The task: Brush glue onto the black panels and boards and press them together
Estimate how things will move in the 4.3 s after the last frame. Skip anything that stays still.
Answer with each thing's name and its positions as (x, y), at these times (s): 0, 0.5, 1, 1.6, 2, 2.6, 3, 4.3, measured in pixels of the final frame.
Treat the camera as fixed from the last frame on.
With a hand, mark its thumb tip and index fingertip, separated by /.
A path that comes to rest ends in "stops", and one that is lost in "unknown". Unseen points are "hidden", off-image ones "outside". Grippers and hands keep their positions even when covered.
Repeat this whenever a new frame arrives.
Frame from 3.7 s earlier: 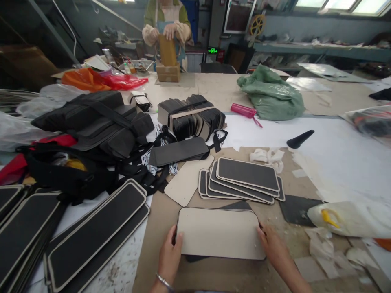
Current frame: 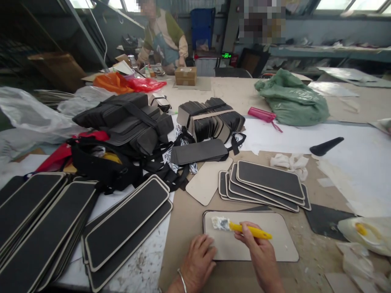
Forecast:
yellow-handled glue brush: (241, 228) (282, 233) (328, 257) (229, 271) (231, 254) (254, 244) (326, 261) (299, 255)
left hand: (211, 260)/(217, 251) (212, 258)/(217, 250) (211, 258)/(216, 249) (209, 253)/(214, 245) (206, 250)/(211, 247) (211, 254)/(213, 248) (210, 256)/(211, 246) (211, 259)/(214, 248)
right hand: (243, 226)/(240, 224) (282, 230)/(279, 230) (323, 255)/(319, 251) (229, 279)/(225, 263) (234, 258)/(232, 251) (256, 244)/(251, 241) (326, 261)/(323, 257) (295, 257)/(289, 249)

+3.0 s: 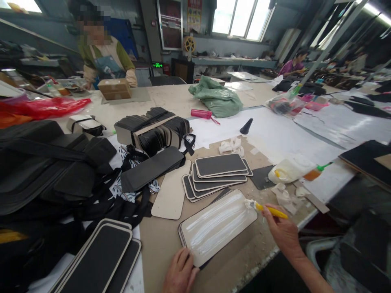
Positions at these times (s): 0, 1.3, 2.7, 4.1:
yellow-handled glue brush: (266, 209) (251, 216) (214, 228) (262, 202)
right hand: (266, 209)/(265, 207) (251, 219)/(247, 215) (210, 228)/(207, 226) (266, 202)/(263, 200)

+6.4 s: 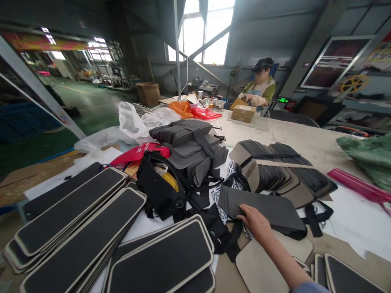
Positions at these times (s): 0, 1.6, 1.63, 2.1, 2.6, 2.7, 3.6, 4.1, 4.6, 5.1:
black rounded panel: (264, 210) outside outside outside outside outside outside outside outside outside
right hand: (241, 215)/(239, 208) outside/(352, 286) outside/(352, 286) outside unknown

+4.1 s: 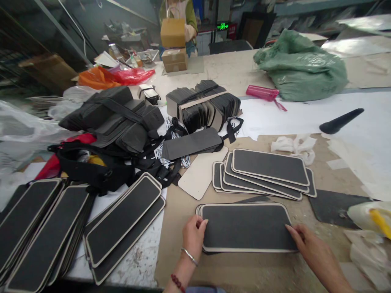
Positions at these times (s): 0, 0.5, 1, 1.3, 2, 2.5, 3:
left hand: (206, 220)/(204, 227) (206, 220)/(204, 228) (207, 221)/(204, 223) (205, 223)/(214, 215) (223, 230)/(220, 219) (219, 229)/(223, 213) (219, 229)/(223, 212)
right hand: (288, 229)/(294, 236) (288, 226)/(295, 235) (288, 226)/(294, 235) (288, 226)/(293, 234) (287, 226)/(292, 234) (237, 229)/(240, 209) (260, 221)/(267, 200)

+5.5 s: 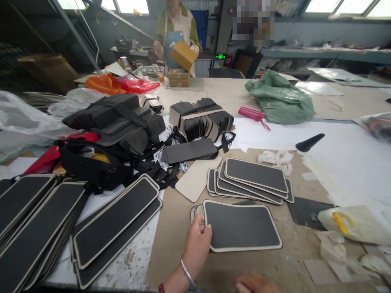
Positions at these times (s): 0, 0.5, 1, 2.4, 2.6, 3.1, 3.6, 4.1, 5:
beige rounded board: (242, 226) (242, 237) (217, 228) (240, 228) (233, 229) (228, 230) stops
black rounded panel: (242, 225) (242, 236) (217, 227) (239, 227) (233, 228) (228, 230) (226, 231) (226, 230) (226, 228)
left hand: (216, 224)/(212, 222) (214, 231)/(207, 231) (183, 227)/(178, 228) (217, 217)/(210, 200) (202, 220)/(195, 204) (196, 218)/(196, 219) (198, 222)/(195, 222) (197, 221)/(195, 221) (195, 224)/(196, 221)

